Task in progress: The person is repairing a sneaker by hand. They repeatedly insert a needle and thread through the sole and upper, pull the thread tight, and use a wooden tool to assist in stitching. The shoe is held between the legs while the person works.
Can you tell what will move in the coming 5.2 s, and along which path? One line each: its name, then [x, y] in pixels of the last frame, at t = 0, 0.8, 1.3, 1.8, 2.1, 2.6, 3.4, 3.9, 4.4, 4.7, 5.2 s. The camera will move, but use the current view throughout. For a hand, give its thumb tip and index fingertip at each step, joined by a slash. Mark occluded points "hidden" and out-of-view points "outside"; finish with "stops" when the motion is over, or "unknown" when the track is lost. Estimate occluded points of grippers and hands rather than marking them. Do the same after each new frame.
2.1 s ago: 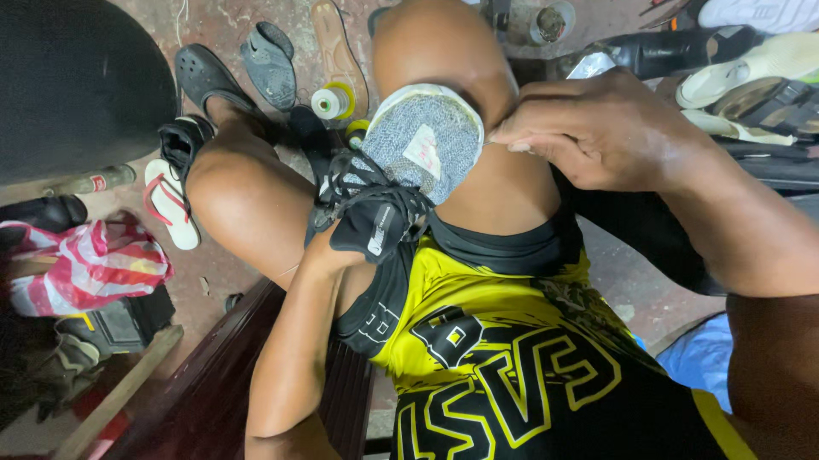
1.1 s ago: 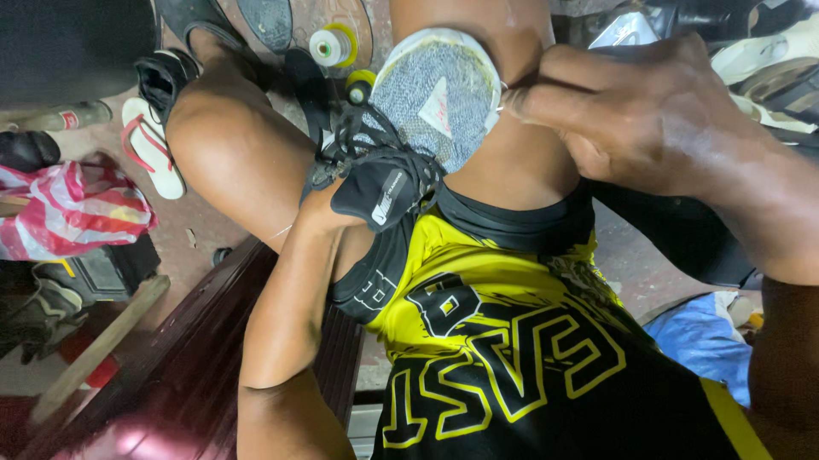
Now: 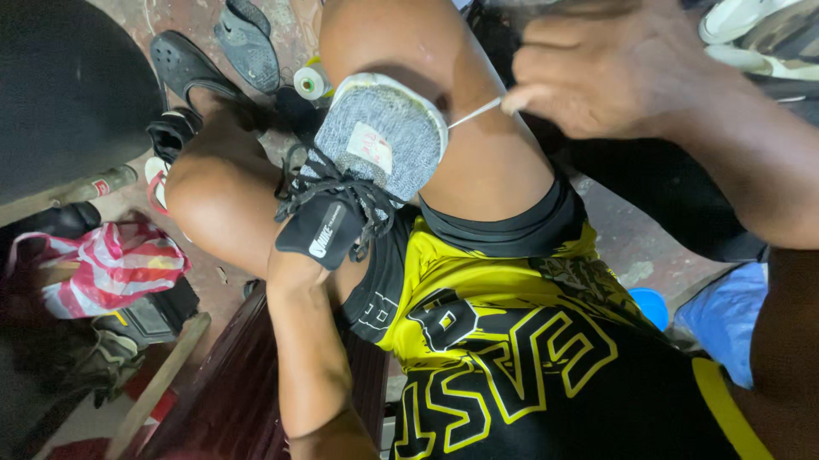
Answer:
gray and black sneaker: [358, 166] [347, 163] [337, 149] stops
white stitching thread: [473, 114] [291, 267] [429, 155] [415, 149] [507, 151] [458, 157] [463, 155] [473, 149] [449, 160] [452, 156] [455, 187]
left hand: [327, 196]/[332, 184] [465, 156]/[466, 143] [397, 183]/[377, 133] [398, 155]/[403, 120] [448, 156]/[452, 117] [487, 182]/[454, 111] [484, 194]/[419, 90] [477, 193]/[410, 101] [475, 191]/[406, 98] [474, 185]/[396, 99] [495, 182]/[448, 111]
right hand: [507, 112]/[551, 79] [491, 185]/[500, 149] [470, 144]/[472, 141] [484, 144]/[478, 144] [591, 163]/[586, 185] [478, 133]/[482, 110] [476, 124]/[474, 93] [608, 178]/[589, 181] [652, 34]/outside [474, 149]/[472, 134] [470, 153]/[479, 144]

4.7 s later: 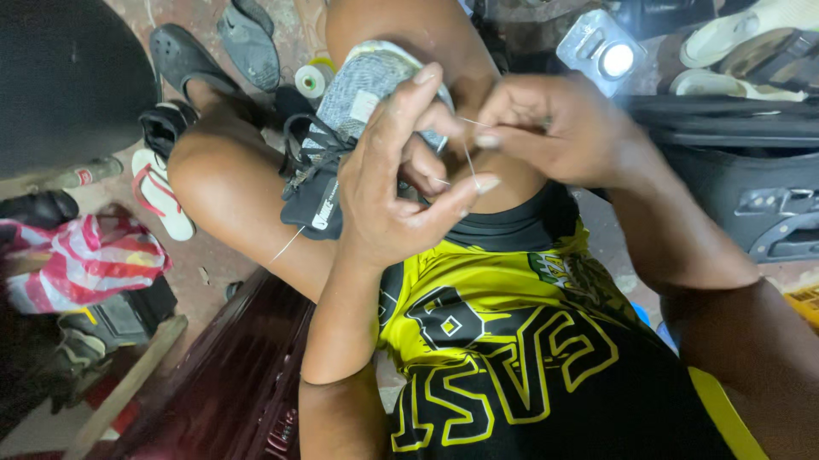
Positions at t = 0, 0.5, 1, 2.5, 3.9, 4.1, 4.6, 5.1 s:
gray and black sneaker: [346, 134] [346, 134] [346, 134] [392, 132] [381, 137] [365, 145] [371, 157] [374, 146]
wooden-handled stitching awl: hidden hidden hidden [514, 68] [474, 107] [575, 89] [575, 57] [575, 17]
white stitching thread: [467, 147] [470, 177] [492, 148] [308, 241] [460, 110] [486, 102] [452, 175] [441, 59]
left hand: [490, 175]/[424, 78] [510, 175]/[479, 90] [513, 177]/[471, 82] [253, 282]/[255, 301] [316, 225]/[306, 241] [315, 231]/[321, 207] [353, 228]/[348, 209] [290, 232]/[274, 224]
right hand: [486, 145]/[485, 130] [485, 146]/[495, 138] [637, 32]/[617, 14] [461, 105]/[491, 28] [466, 162]/[472, 107] [509, 104]/[523, 108] [411, 129]/[455, 129] [512, 37]/[522, 77]

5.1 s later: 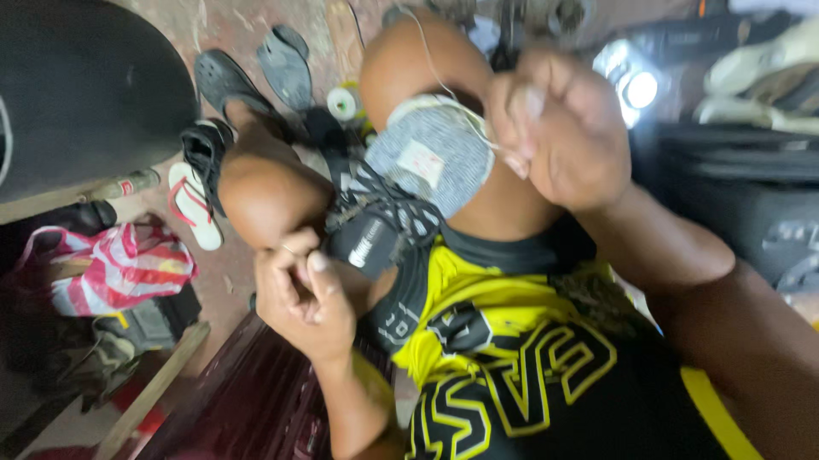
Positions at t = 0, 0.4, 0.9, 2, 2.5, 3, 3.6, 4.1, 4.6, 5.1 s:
gray and black sneaker: [403, 183] [450, 152] [415, 183] [376, 212] [378, 216] [404, 199] [415, 192] [416, 196] [425, 195] [409, 196]
wooden-handled stitching awl: [572, 83] [570, 56] [582, 92] [396, 252] [401, 258] [440, 230] [458, 223] [452, 228] [464, 223] [442, 225]
white stitching thread: [461, 112] [469, 106] [528, 110] [461, 113] stops
left hand: [326, 250]/[313, 243] [501, 157]/[430, 81] [356, 190]/[320, 166] [395, 293]/[339, 126] [405, 299]/[338, 141] [445, 275]/[376, 134] [443, 266]/[402, 129] [446, 268]/[408, 141] [468, 261]/[425, 140] [434, 261]/[398, 133]
right hand: [519, 101]/[528, 129] [526, 63]/[534, 113] [579, 32]/[551, 68] [433, 247]/[397, 239] [450, 251]/[406, 245] [490, 223]/[443, 218] [500, 221]/[465, 211] [491, 233]/[457, 214] [515, 225]/[475, 213] [496, 224]/[450, 209]

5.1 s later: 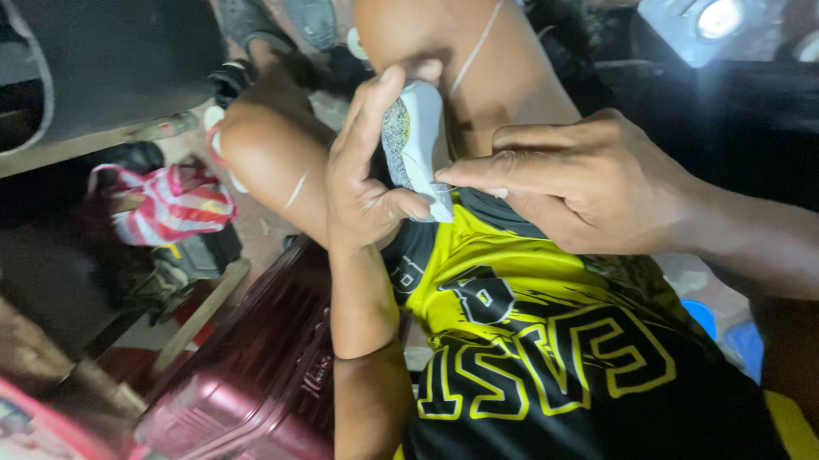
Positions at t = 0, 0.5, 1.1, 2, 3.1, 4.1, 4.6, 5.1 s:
gray and black sneaker: [415, 147] [395, 145] [455, 139] [475, 133] [455, 163] [446, 157] stops
wooden-handled stitching awl: [443, 181] [414, 179] [488, 159] hidden hidden hidden hidden hidden
left hand: [430, 221]/[399, 74] [402, 219]/[374, 69] [507, 196]/[471, 75] [512, 187]/[489, 127] [418, 228]/[402, 228] [487, 189]/[492, 163] [508, 174]/[516, 155] [514, 173]/[526, 152]
right hand: [506, 183]/[452, 164] [483, 185]/[419, 166] [530, 162]/[498, 144] [563, 153]/[533, 143] [604, 130]/[570, 122] [583, 121]/[556, 112] [600, 134]/[560, 117] [575, 137]/[565, 132]

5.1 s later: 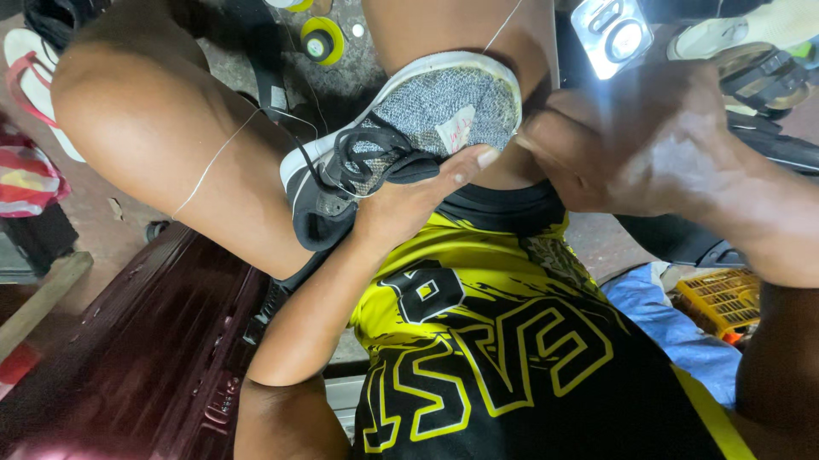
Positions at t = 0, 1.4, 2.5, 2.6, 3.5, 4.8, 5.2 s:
gray and black sneaker: [399, 147] [386, 82] [338, 14] [349, 18] [466, 52] [383, 39] [388, 41]
white stitching thread: [502, 26] [117, 249] [122, 223] [122, 221] [166, 174] [332, 129] [338, 122]
left hand: [474, 165]/[483, 144] [253, 262]/[345, 161] [162, 155]/[160, 136] [120, 170]/[126, 159] [318, 148]/[301, 91] [328, 125]/[315, 109] [336, 156]/[328, 136]
right hand: [556, 135]/[551, 129] [364, 161]/[388, 140] outside unknown

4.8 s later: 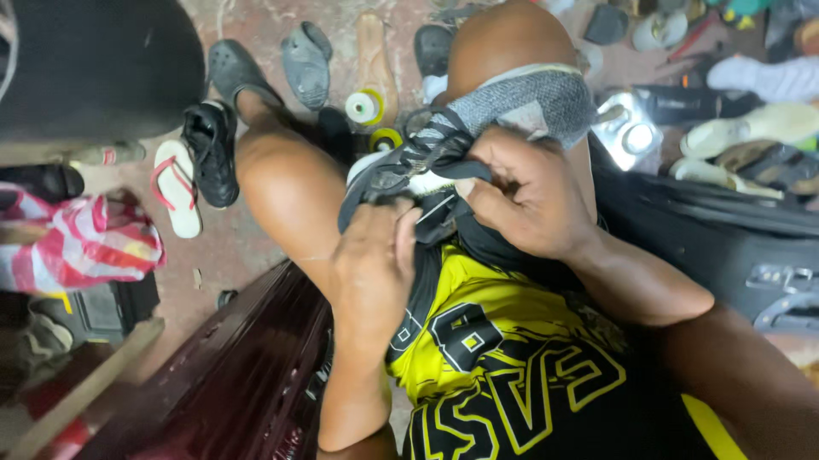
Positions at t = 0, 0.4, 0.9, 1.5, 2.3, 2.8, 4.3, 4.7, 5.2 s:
gray and black sneaker: [461, 153] [463, 154] [473, 145] [480, 150] [428, 183] [440, 183] [433, 185] stops
wooden-handled stitching awl: [607, 115] [607, 115] [607, 115] [607, 115] [600, 137] [594, 155] [568, 160] [563, 153] [559, 159]
white stitching thread: [435, 208] [434, 208] [417, 221] [485, 100] [519, 96] [532, 98] [541, 94] [537, 89] [531, 92]
left hand: [417, 209]/[408, 198] [418, 232]/[413, 218] [390, 250]/[386, 241] [343, 237]/[352, 235] [405, 208]/[410, 190] [412, 201]/[421, 189] [416, 204]/[425, 198] [412, 203]/[422, 198] [408, 204]/[417, 200]
right hand: [467, 185]/[470, 181] [459, 192]/[471, 189] [455, 195]/[471, 190] [456, 222]/[462, 202] [601, 162]/[585, 136] [615, 157]/[601, 147] [615, 194]/[571, 164] [613, 183]/[569, 157] [588, 174]/[574, 156]

